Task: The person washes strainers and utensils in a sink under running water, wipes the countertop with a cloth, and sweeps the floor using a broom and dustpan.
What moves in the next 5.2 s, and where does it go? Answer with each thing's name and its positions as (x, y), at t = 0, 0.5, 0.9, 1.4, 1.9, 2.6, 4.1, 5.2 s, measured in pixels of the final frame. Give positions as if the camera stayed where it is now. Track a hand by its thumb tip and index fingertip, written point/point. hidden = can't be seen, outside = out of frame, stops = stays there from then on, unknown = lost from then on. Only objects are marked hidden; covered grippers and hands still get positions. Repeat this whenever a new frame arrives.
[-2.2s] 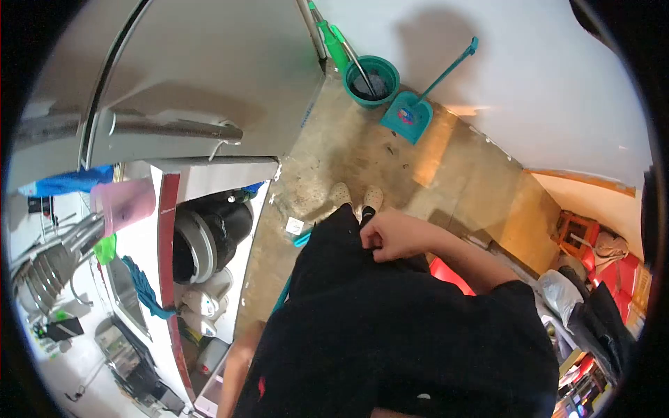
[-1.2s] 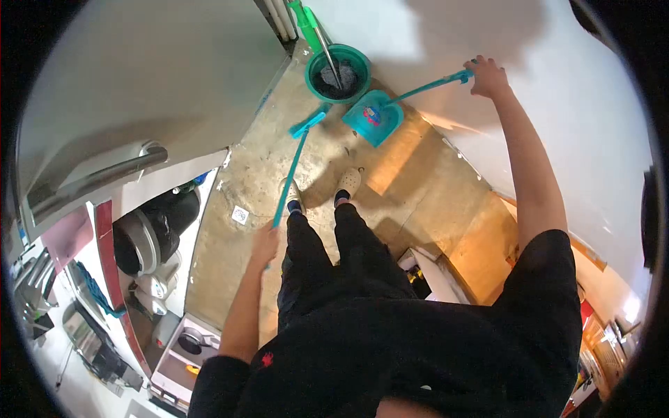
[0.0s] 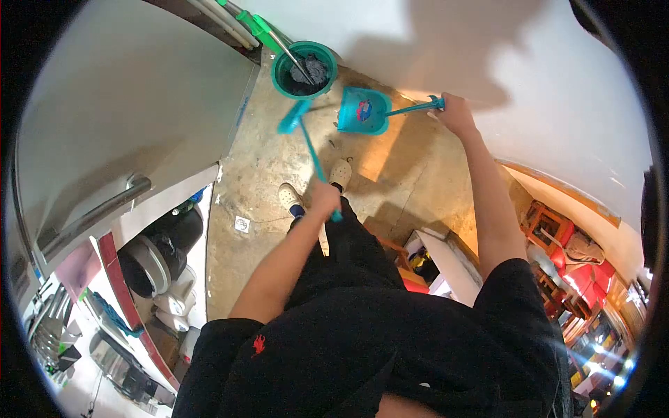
teal broom: (313, 153) (331, 155) (354, 144) (442, 157) (331, 148) (295, 163) (237, 262) (226, 289)
teal long-handled dustpan: (380, 113) (385, 113) (400, 130) (412, 177) (404, 217) (359, 231) (298, 241) (320, 239)
left hand: (332, 199)/(326, 198) (334, 196)/(333, 197) (317, 195)/(316, 183) (401, 165)/(406, 160) (264, 158)/(277, 146) (245, 192)/(251, 179) (252, 295)/(248, 294) (219, 313)/(222, 319)
right hand: (433, 107)/(444, 105) (434, 109)/(442, 106) (465, 190)/(471, 192) (464, 231)/(469, 231) (437, 309)/(439, 313) (374, 330)/(376, 335) (312, 287)/(325, 284) (343, 299)/(354, 295)

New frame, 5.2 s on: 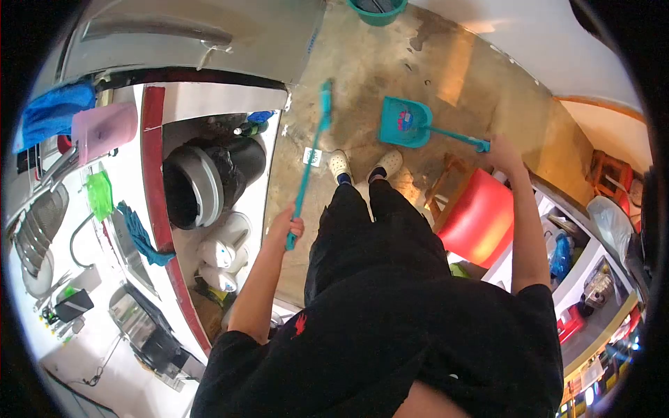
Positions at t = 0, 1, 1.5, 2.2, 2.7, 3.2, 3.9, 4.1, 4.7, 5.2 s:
teal broom: (309, 164) (455, 60) (507, 48) (559, 93) (540, 147) (517, 146) (485, 84) (489, 127) (552, 122) (584, 166)
teal long-handled dustpan: (422, 125) (498, 136) (542, 106) (548, 132) (500, 174) (475, 175) (496, 183) (498, 186) (542, 168) (550, 168)
left hand: (293, 204)/(297, 213) (393, 85)/(392, 74) (480, 37)/(476, 37) (533, 50)/(537, 53) (539, 100)/(537, 105) (516, 104)/(518, 113) (452, 78)/(452, 72) (472, 105)/(464, 106) (534, 125)/(532, 123) (578, 150)/(579, 152)
right hand: (476, 154)/(486, 152) (509, 209)/(511, 222) (535, 178)/(530, 197) (514, 175)/(503, 187) (452, 196)/(438, 206) (423, 206)/(407, 213) (474, 218)/(468, 225) (482, 222)/(476, 228) (524, 202)/(517, 210) (538, 198)/(534, 202)

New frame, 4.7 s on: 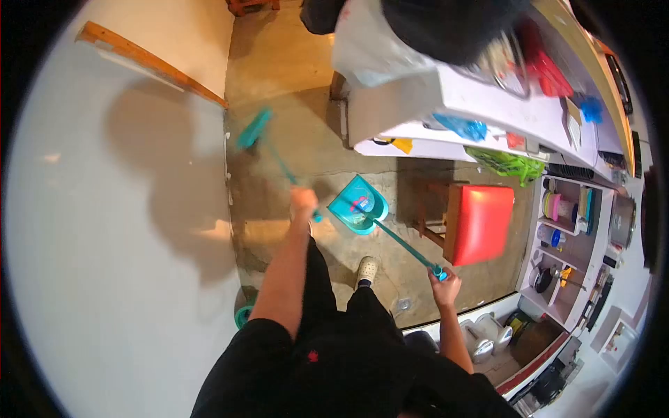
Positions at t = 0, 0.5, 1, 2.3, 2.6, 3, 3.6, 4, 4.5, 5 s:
teal broom: (281, 164) (298, 93) (308, 149) (181, 100) (191, 20) outside (192, 63) (194, 49) (190, 124) (232, 198)
teal long-handled dustpan: (371, 216) (356, 182) (365, 199) (220, 88) (219, 23) outside outside (233, 38) (266, 138) (334, 207)
left hand: (308, 194)/(307, 194) (289, 122)/(287, 112) (288, 198)/(287, 186) (169, 177)/(167, 165) (175, 61)/(177, 54) (209, 9)/(208, 13) (165, 97)/(168, 95) (185, 73)/(187, 77) (169, 173)/(171, 171) (226, 238)/(228, 234)
right hand: (430, 270)/(440, 280) (416, 237)/(425, 249) (419, 250)/(427, 257) (279, 92)/(299, 103) (266, 24)/(283, 37) outside outside/(288, 4) (275, 70)/(282, 79) (328, 192)/(343, 210) (385, 257)/(400, 265)

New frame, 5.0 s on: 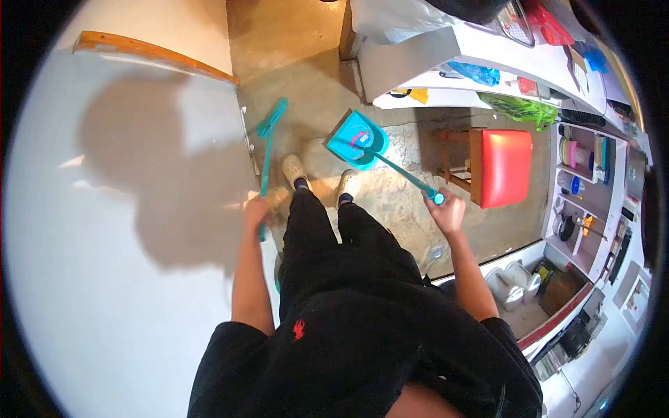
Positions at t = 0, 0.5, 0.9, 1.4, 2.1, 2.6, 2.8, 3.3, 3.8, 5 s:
teal broom: (267, 162) (318, 172) (256, 167) (331, 179) (172, 16) outside hidden hidden hidden hidden
teal long-handled dustpan: (372, 153) (372, 150) (382, 149) (387, 146) outside outside hidden hidden hidden hidden
left hand: (266, 201)/(267, 197) (323, 202)/(321, 202) (262, 200)/(263, 200) (321, 201)/(319, 214) (163, 49)/(168, 48) outside unknown
right hand: (426, 194)/(439, 201) (419, 164)/(429, 165) (438, 183)/(448, 182) (427, 161)/(439, 157) outside/(281, 1) outside unknown

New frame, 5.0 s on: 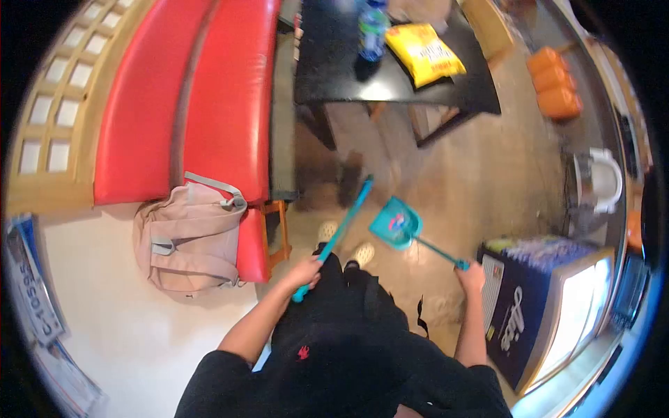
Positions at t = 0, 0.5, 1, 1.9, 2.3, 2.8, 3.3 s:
teal broom: (339, 232) (273, 103) (280, 37) (329, 195) (309, 191) (372, 230) (399, 217)
teal long-handled dustpan: (409, 233) (380, 191) (420, 203) (422, 203) (434, 211) (433, 228) (468, 275)
left hand: (321, 262)/(326, 264) (281, 131)/(274, 128) (282, 49)/(280, 52) (322, 222)/(324, 226) (310, 218)/(313, 224) (343, 252)/(345, 257) (382, 252)/(379, 248)
right hand: (457, 267)/(466, 265) (450, 237)/(458, 240) (432, 214)/(441, 215) (468, 240)/(475, 244) (464, 229)/(470, 233) (474, 262)/(481, 265) (489, 312)/(492, 317)

